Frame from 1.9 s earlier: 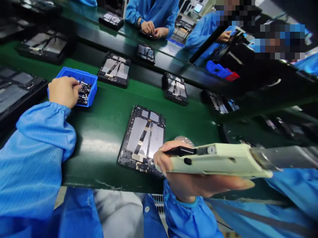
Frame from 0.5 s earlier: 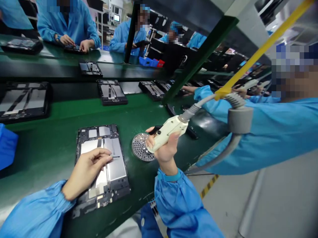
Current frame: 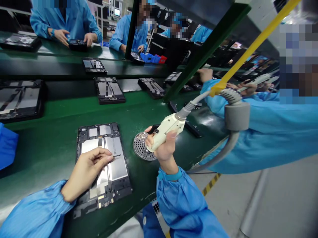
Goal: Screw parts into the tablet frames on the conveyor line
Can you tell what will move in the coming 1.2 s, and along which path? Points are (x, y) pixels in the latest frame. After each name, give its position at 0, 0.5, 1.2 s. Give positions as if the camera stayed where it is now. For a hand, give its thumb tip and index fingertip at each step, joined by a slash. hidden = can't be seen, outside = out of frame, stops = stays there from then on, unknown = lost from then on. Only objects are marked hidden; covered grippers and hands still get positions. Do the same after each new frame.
cream electric screwdriver: (166, 131) (169, 123) (71, 103)
small metal bracket: (117, 156) (82, 127) (85, 128)
left hand: (113, 157)/(111, 159) (80, 126)/(79, 129) (83, 130)/(84, 132)
right hand: (173, 130)/(146, 131) (185, 127)/(143, 125) (66, 93)/(62, 105)

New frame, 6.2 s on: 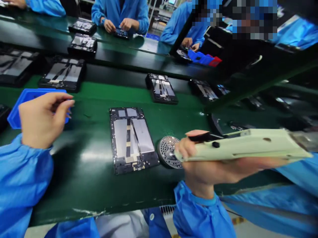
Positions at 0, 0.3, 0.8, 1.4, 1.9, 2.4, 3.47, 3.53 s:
cream electric screwdriver: hidden (184, 153) (175, 158) (234, 143) (224, 139) (218, 139) (233, 133) (225, 126)
small metal bracket: (74, 100) (120, 123) (126, 120) (133, 116) (116, 103) (117, 104) (115, 108) (115, 109)
left hand: (70, 99)/(66, 96) (116, 123)/(117, 120) (147, 145)/(150, 149) (135, 117)/(128, 117) (116, 100)/(111, 102) (115, 104)/(111, 106) (116, 107)/(112, 110) (115, 108)/(112, 111)

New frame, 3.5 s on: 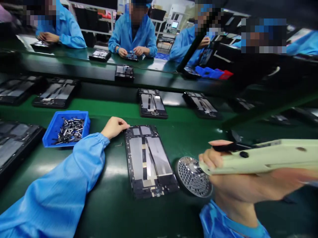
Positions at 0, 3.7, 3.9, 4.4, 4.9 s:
cream electric screwdriver: (261, 159) (267, 168) (257, 163) (244, 159) (227, 171)
open black tablet frame: (57, 92) (150, 139) (152, 161) (149, 165) (149, 165)
left hand: (130, 125)/(128, 128) (139, 141)/(133, 134) (144, 169)/(131, 154) (113, 138)/(112, 138) (121, 144)/(119, 143)
right hand: (311, 179)/(216, 147) (284, 171)/(224, 158) (270, 166)/(217, 151) (255, 164)/(212, 155) unknown

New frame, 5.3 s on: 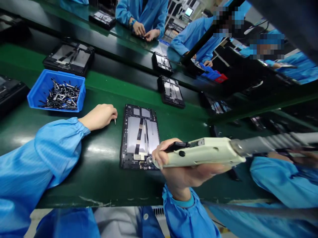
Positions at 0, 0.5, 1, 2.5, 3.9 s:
cream electric screwdriver: (199, 153) (229, 177) (245, 156) (244, 131) (152, 79)
small metal bracket: (115, 120) (132, 120) (150, 119) (130, 108) (125, 107)
left hand: (114, 115)/(114, 118) (141, 119)/(144, 122) (146, 113)/(142, 115) (128, 108)/(127, 109) (126, 108)/(123, 110)
right hand: (223, 169)/(162, 149) (277, 212)/(172, 160) (271, 164)/(210, 140) (272, 138)/(198, 122) (161, 71)/(137, 81)

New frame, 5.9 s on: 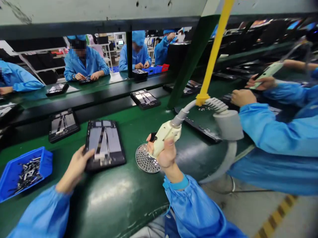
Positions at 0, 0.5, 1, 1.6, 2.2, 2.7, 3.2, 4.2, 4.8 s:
cream electric screwdriver: (165, 137) (163, 137) (160, 137) (106, 165) (106, 170) (138, 156) (166, 140) (161, 140) (125, 132)
open black tablet frame: (104, 143) (109, 166) stops
small metal bracket: hidden hidden hidden (40, 167) (117, 157) (118, 158) (115, 156) (91, 139) (96, 142)
right hand: (168, 138)/(149, 139) (165, 136)/(149, 137) (165, 136)/(150, 139) (103, 175)/(99, 167) (103, 180)/(101, 172) (140, 162)/(116, 158) (167, 140)/(149, 141) (165, 142)/(149, 144) (127, 131)/(116, 136)

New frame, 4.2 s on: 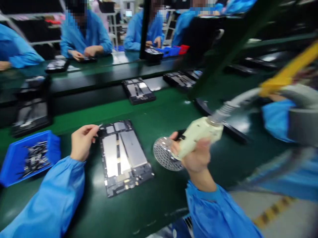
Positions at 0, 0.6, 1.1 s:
cream electric screwdriver: (198, 136) (162, 122) (91, 107)
small metal bracket: (100, 126) (105, 129) (106, 128)
left hand: (101, 127)/(98, 128) (102, 128)/(103, 129) (104, 130)/(107, 130)
right hand: (210, 139)/(175, 137) (174, 122)/(140, 125) (85, 100)/(86, 109)

